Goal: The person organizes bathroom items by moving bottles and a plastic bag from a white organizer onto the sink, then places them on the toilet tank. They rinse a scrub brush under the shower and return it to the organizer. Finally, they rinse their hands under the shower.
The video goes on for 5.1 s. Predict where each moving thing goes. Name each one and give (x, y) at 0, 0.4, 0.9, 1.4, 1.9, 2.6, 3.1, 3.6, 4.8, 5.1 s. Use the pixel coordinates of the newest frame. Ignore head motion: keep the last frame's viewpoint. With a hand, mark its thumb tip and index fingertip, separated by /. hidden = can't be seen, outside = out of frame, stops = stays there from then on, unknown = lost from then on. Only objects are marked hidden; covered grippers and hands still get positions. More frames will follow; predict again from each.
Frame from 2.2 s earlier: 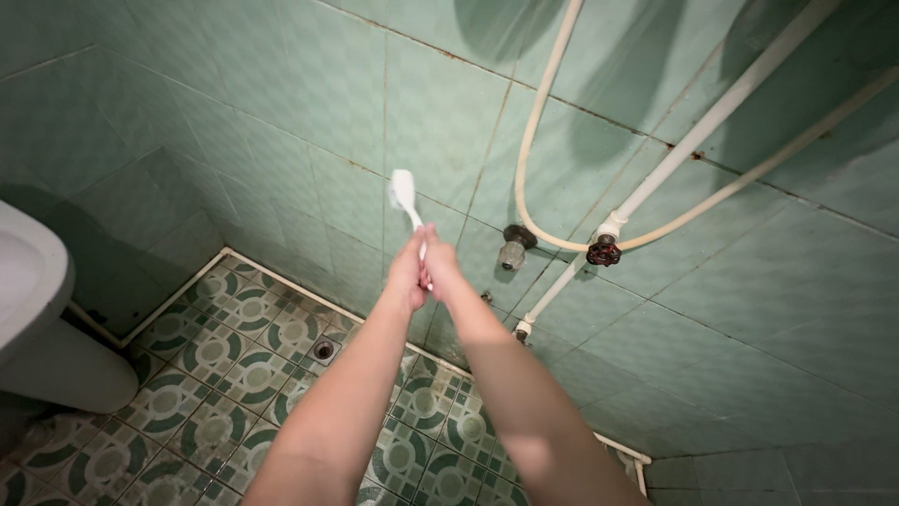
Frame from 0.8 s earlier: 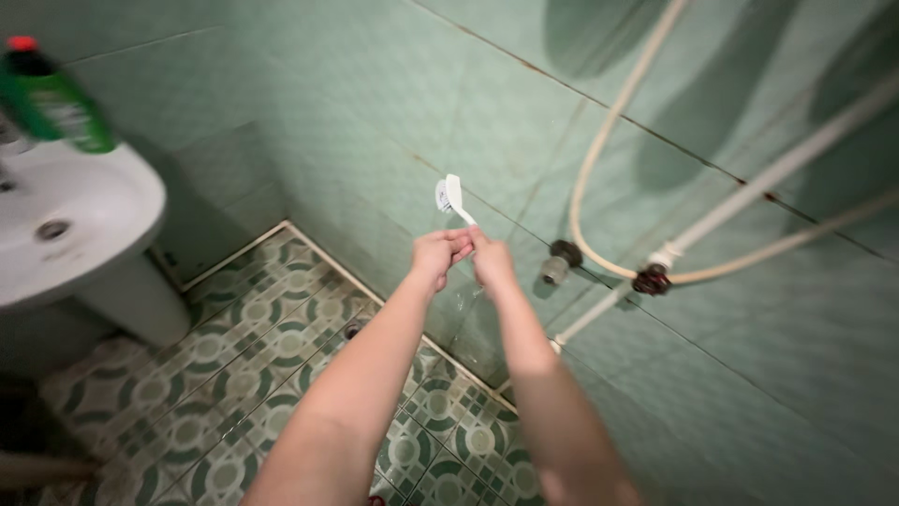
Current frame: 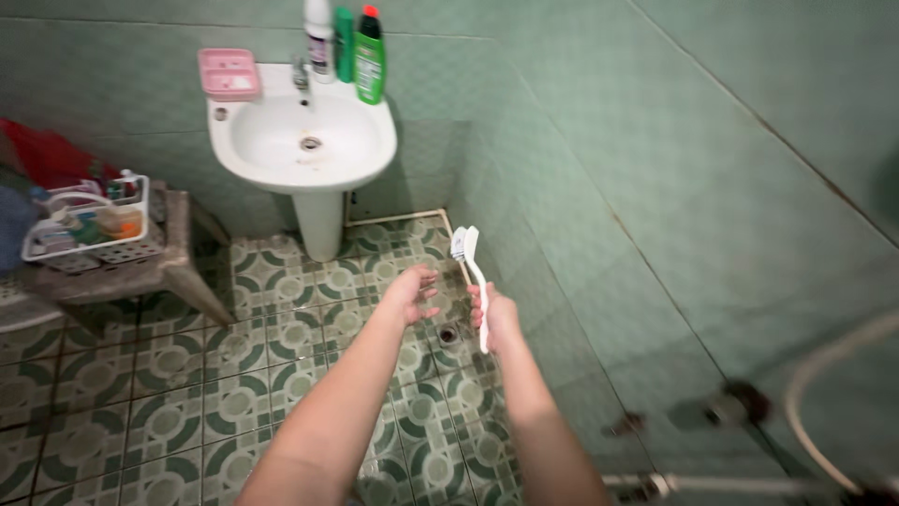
white scrub brush: (475, 273) (388, 229) (321, 179) (319, 180) (315, 180) (323, 185) (371, 181) (516, 291) (598, 422) (597, 413)
small silver coins: (221, 112) (221, 112) (221, 112) (221, 112) (229, 116) hidden hidden hidden (673, 300) (674, 298)
left hand: (434, 275)/(433, 268) (333, 256)/(326, 254) (268, 194)/(257, 185) (240, 161)/(231, 158) (243, 149)/(238, 138) (252, 159)/(242, 156) (331, 163)/(335, 165) (492, 224)/(493, 234) (686, 302)/(686, 318) (685, 302)/(685, 313)
right hand: (489, 283)/(470, 290) (385, 249)/(385, 259) (330, 196)/(340, 199) (329, 189)/(333, 190) (326, 192)/(331, 195) (335, 200)/(339, 193) (367, 198)/(376, 198) (503, 306)/(503, 309) (587, 435)/(586, 436) (585, 425)/(584, 427)

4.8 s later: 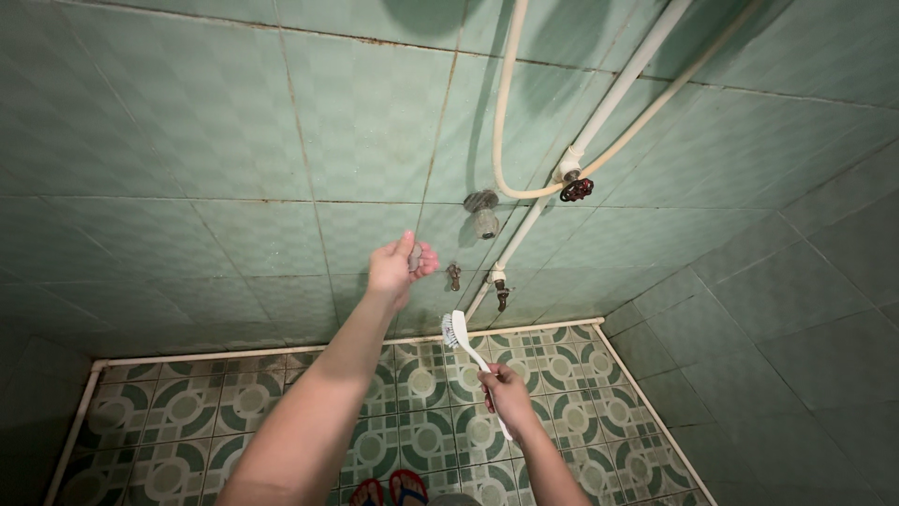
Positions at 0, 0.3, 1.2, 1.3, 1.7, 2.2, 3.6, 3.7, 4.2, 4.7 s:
small silver coins: (416, 257) (414, 255) (410, 248) (411, 247) (412, 247) (413, 253) (410, 248) (410, 248) (407, 250) (409, 236)
left hand: (413, 238)/(425, 245) (412, 239)/(420, 244) (418, 253)/(426, 235) (420, 250)/(428, 239) (384, 222)/(426, 237) (412, 234)/(425, 242) (412, 226)/(437, 238) (402, 221)/(436, 238) (403, 233)/(430, 225) (418, 246)/(431, 222)
right hand: (482, 373)/(481, 372) (474, 371)/(473, 370) (468, 375)/(468, 374) stops

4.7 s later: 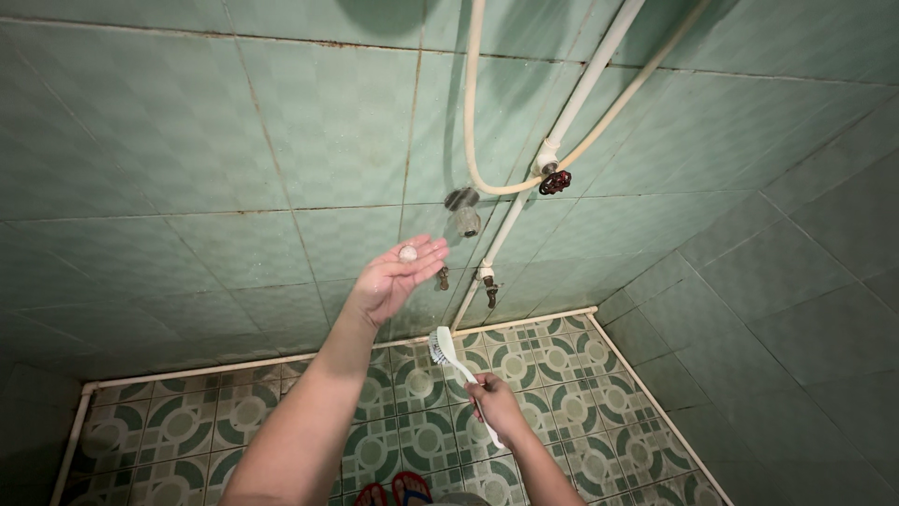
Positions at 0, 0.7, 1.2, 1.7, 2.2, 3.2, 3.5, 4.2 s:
white scrub brush: (462, 368) (465, 361) (327, 456) outside outside outside outside outside
left hand: (416, 263)/(427, 237) (412, 234)/(425, 240) (249, 477)/(247, 489) outside outside outside unknown
right hand: (467, 385)/(467, 385) (471, 377)/(471, 376) (340, 458)/(343, 460) outside outside outside outside outside

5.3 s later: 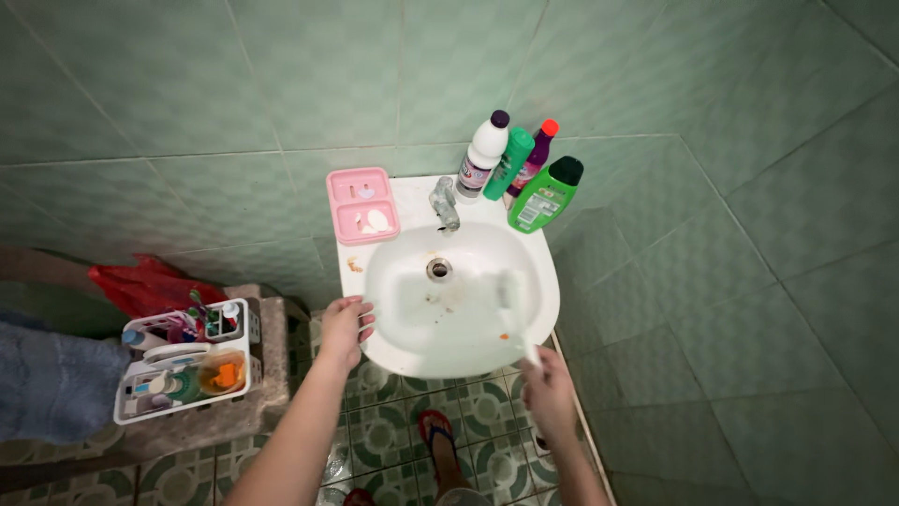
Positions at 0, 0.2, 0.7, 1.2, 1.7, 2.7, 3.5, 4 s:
white scrub brush: (520, 326) (479, 323) (502, 315) (501, 310) (437, 317) (400, 313) (401, 329) (401, 329)
pink soap dish: (362, 205) (362, 205) (362, 205) (362, 205) (362, 205) (362, 205) (361, 211) (372, 224)
left hand: (365, 307)/(360, 299) (384, 305)/(383, 301) (385, 309)/(386, 305) (371, 298)/(372, 297) (430, 318)/(433, 324) (403, 332)/(406, 312) (336, 223)/(308, 224) (346, 227)/(337, 231)
right hand: (526, 363)/(531, 351) (492, 345)/(491, 339) (516, 329)/(516, 329) (505, 321)/(510, 319) (441, 330)/(444, 314) (558, 428)/(553, 420) (483, 308)/(477, 302) (551, 233)/(586, 221)

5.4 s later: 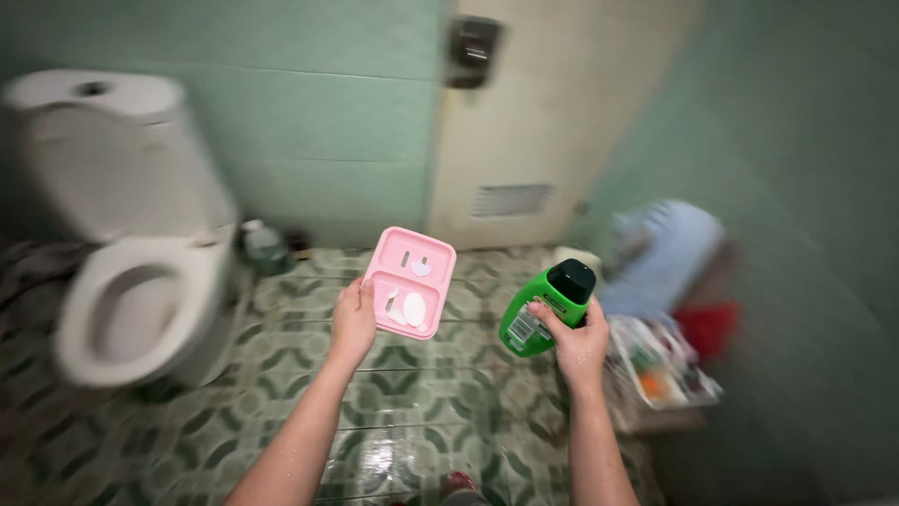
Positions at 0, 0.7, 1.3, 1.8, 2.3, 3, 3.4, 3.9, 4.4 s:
pink soap dish: (409, 282) (201, 288) (77, 294) (78, 307) (128, 260) stops
green shampoo bottle with black cap: (545, 309) (272, 224) (138, 211) (80, 223) (135, 208) hidden hidden hidden hidden
left hand: (365, 283)/(365, 279) (175, 326)/(184, 322) (58, 334)/(58, 329) (56, 344)/(59, 337) (92, 294)/(66, 307) (351, 213)/(338, 197) (592, 287)/(591, 269) outside outside
right hand: (535, 304)/(554, 289) (261, 228)/(266, 198) (123, 212)/(128, 187) (71, 223)/(81, 199) (145, 219)/(161, 186) (408, 263)/(417, 254) (649, 393)/(655, 389) outside outside

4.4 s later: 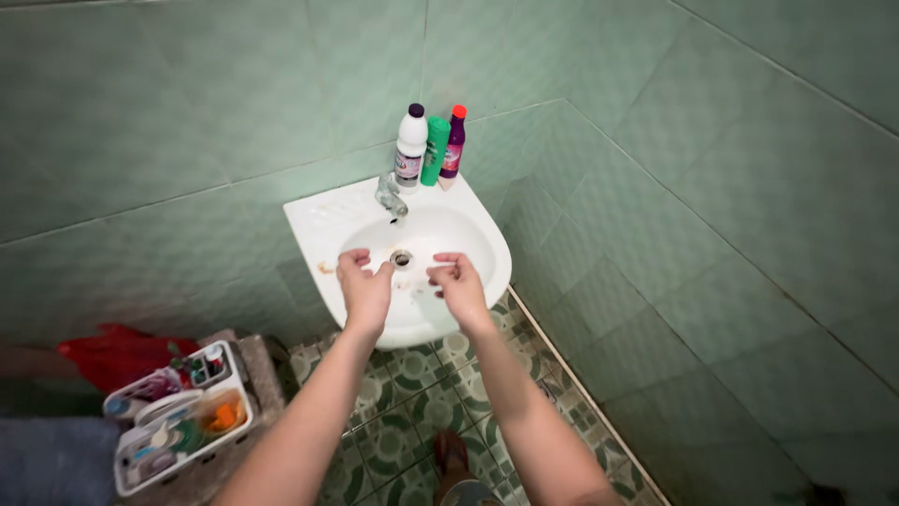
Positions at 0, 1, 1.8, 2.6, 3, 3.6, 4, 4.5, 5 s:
white bleach bottle with purple cap: (410, 146) (415, 170) (417, 172) (220, 399) outside hidden hidden outside outside
teal green bottle: (434, 150) (442, 171) (445, 160) (282, 285) outside hidden hidden outside outside
purple bottle with red cap: (452, 145) (452, 145) (467, 143) (306, 241) outside hidden hidden outside outside
left hand: (389, 264)/(364, 253) (440, 163)/(415, 152) (443, 173)/(416, 156) (278, 380)/(200, 388) outside unknown
right hand: (432, 271)/(436, 259) (436, 162)/(448, 147) (441, 149)/(450, 141) (283, 293)/(279, 276) outside unknown

